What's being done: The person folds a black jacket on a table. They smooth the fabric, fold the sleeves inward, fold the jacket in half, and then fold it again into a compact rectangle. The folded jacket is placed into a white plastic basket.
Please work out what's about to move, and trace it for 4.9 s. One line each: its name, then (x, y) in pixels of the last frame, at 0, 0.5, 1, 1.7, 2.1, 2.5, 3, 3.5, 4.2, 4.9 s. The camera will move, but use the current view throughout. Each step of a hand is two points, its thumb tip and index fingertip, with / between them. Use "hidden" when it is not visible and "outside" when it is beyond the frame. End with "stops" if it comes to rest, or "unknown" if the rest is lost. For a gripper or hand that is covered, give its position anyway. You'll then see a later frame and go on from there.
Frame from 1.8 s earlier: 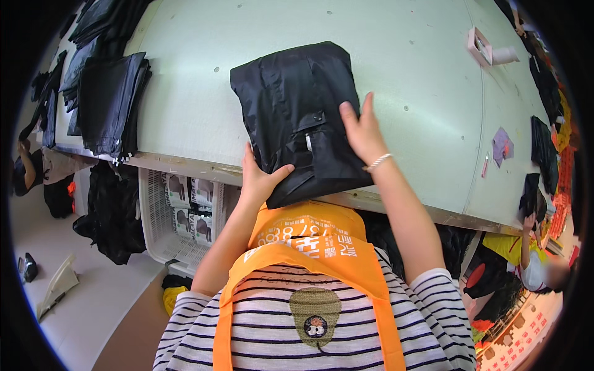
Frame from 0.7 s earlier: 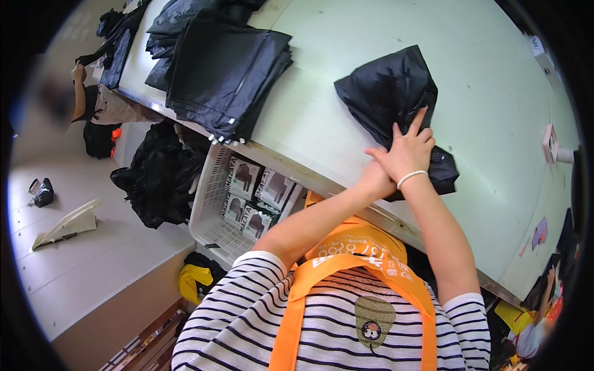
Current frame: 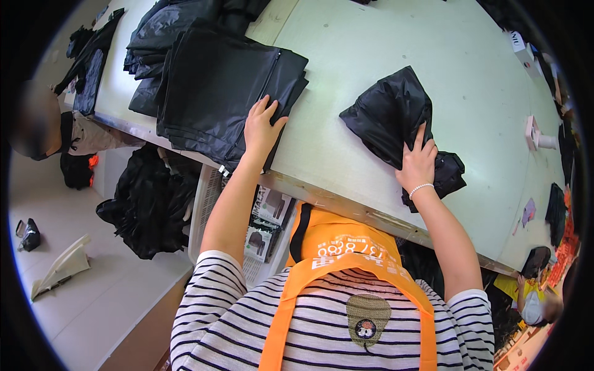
folded black jacket: (404, 134) (470, 205) (463, 252) (447, 249) (397, 229) (411, 200) (417, 222) (421, 219) (409, 225) (406, 178)
black zippered pouch with printed front: (228, 96) (350, 110) (405, 147) (401, 146) (419, 150) (432, 148) (418, 147) (397, 136) (456, 169) (429, 137)
left hand: (285, 118)/(276, 101) (378, 158)/(380, 152) (401, 181)/(403, 174) (400, 179)/(399, 175) (415, 170)/(409, 168) (365, 171)/(367, 146) (387, 210)/(385, 205) (434, 167)/(434, 159) (397, 185)/(410, 146) (404, 183)/(405, 174)
right hand: (407, 166)/(408, 144) (469, 215)/(468, 206) (455, 262)/(462, 252) (431, 275)/(445, 260) (405, 265)/(407, 247) (411, 228)/(418, 209) (413, 205)/(422, 195) (404, 201)/(409, 195) (445, 190)/(448, 180) (421, 150)/(425, 167)

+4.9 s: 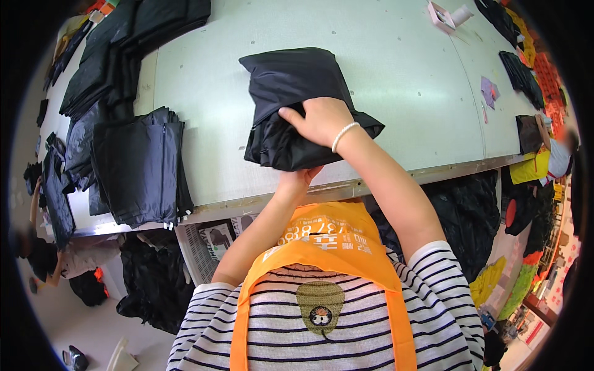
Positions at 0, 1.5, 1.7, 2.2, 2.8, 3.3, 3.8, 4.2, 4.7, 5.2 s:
folded black jacket: (302, 144) (346, 96) (355, 96) (364, 110) hidden hidden hidden hidden hidden hidden
black zippered pouch with printed front: (297, 93) (323, 95) (335, 89) (334, 82) (343, 89) (355, 99) (363, 111) (362, 114) stops
left hand: (306, 149)/(307, 140) (306, 111)/(349, 85) (323, 104)/(366, 74) (330, 122)/(367, 106) (357, 125)/(379, 110) (371, 137)/(389, 118) (395, 131)/(403, 112) (402, 143)/(402, 111) (400, 140)/(407, 116) (395, 123)/(402, 107)
right hand: (286, 111)/(312, 122) (350, 141)/(343, 131) (381, 127)/(387, 111) (369, 138)/(372, 135) (335, 163)/(334, 154) (369, 162)/(368, 160) (385, 167)/(390, 173) (396, 161)/(404, 165) (409, 150)/(415, 143) (414, 114)/(414, 112)

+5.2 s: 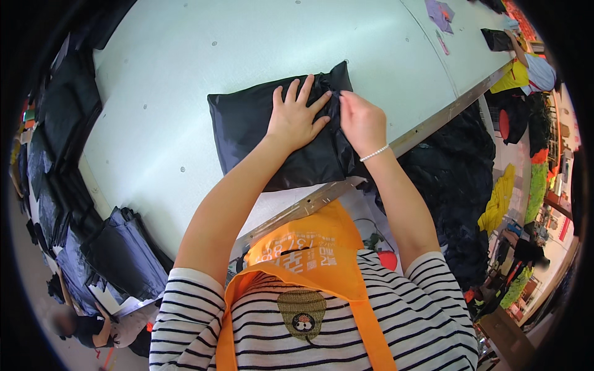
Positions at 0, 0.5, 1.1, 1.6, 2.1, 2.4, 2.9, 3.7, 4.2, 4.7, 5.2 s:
black zippered pouch with printed front: (283, 130) (292, 138) (289, 146) (290, 150) (284, 145) (280, 138) (277, 131) (278, 134) (277, 140) (280, 146) (276, 136)
left hand: (324, 119)/(325, 95) (316, 89)/(309, 73) (321, 89)/(310, 79) (318, 75)/(310, 80) (325, 86)/(319, 68) (330, 113)/(328, 78) (336, 96)/(316, 72) (330, 89)/(299, 85) (325, 91)/(298, 93) (324, 92)/(298, 93) (334, 97)/(306, 88)
right hand: (340, 103)/(340, 99) (334, 116)/(333, 111) (333, 89)/(330, 82) (325, 76)/(324, 77) (340, 115)/(341, 113) (341, 126)/(349, 113) (340, 119)/(356, 103) (357, 135)/(357, 126) (333, 132)/(334, 129) (330, 116)/(329, 117) (354, 179)/(349, 179)

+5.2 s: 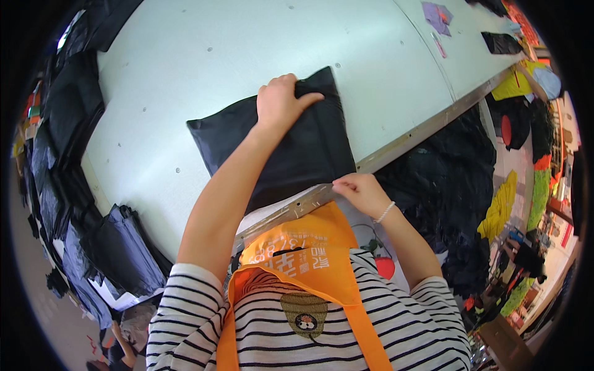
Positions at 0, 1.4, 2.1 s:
black zippered pouch with printed front: (274, 139) (261, 267) (261, 267)
left hand: (322, 100)/(295, 92) (290, 347)/(291, 352) (145, 280)/(151, 267)
right hand: (342, 183)/(338, 183) (275, 310)/(249, 301) (187, 118)/(184, 111)

